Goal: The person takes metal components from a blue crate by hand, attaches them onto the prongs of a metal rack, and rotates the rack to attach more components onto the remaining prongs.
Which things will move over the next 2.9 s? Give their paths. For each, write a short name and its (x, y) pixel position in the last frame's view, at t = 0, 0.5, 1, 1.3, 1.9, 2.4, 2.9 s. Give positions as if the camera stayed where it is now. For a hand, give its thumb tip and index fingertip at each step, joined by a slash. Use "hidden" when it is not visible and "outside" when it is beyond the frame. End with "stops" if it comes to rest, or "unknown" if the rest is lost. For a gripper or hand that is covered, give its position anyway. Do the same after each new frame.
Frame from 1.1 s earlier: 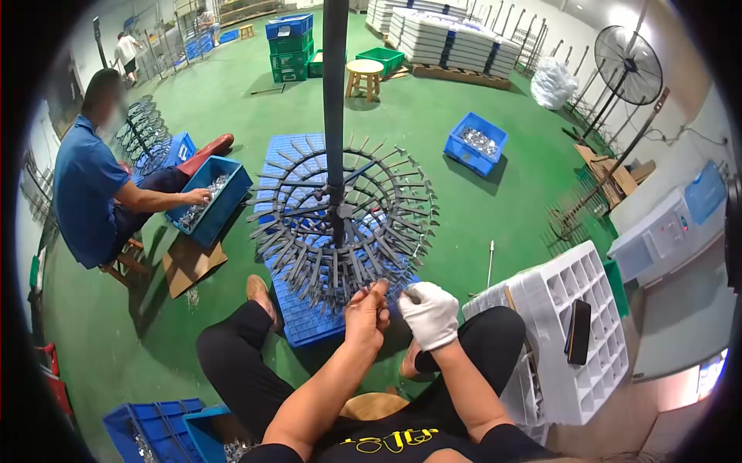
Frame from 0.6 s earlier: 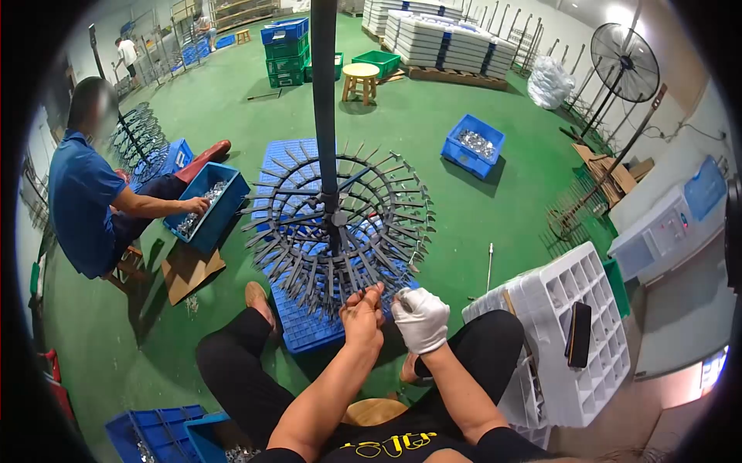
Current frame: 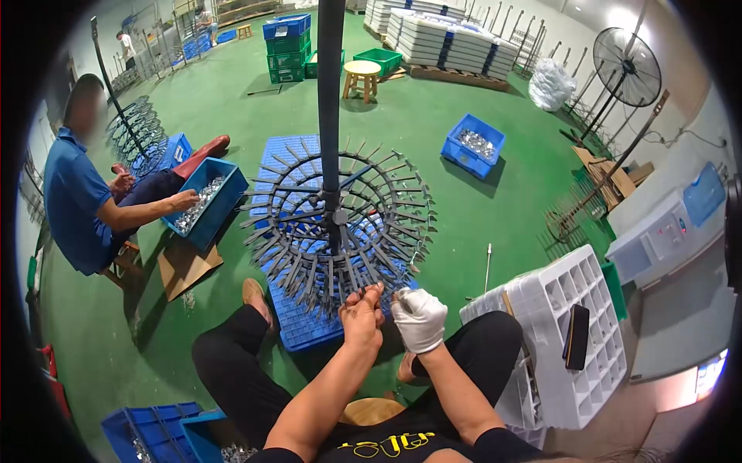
small silver metal component: (400, 299) (401, 299) (397, 298) (382, 344) (373, 344) (374, 329) (375, 313)
left hand: (380, 285)/(370, 294) (379, 285)/(372, 294) (375, 293)/(373, 300) (347, 326)/(361, 318) (361, 350)/(368, 344) (368, 322)/(366, 319) (357, 305)/(362, 309)
right hand: (397, 300)/(400, 299) (396, 297)/(401, 298) (398, 297)/(401, 297) (384, 347)/(385, 342) (376, 351)/(372, 350) (379, 331)/(384, 330) (383, 317)/(390, 319)

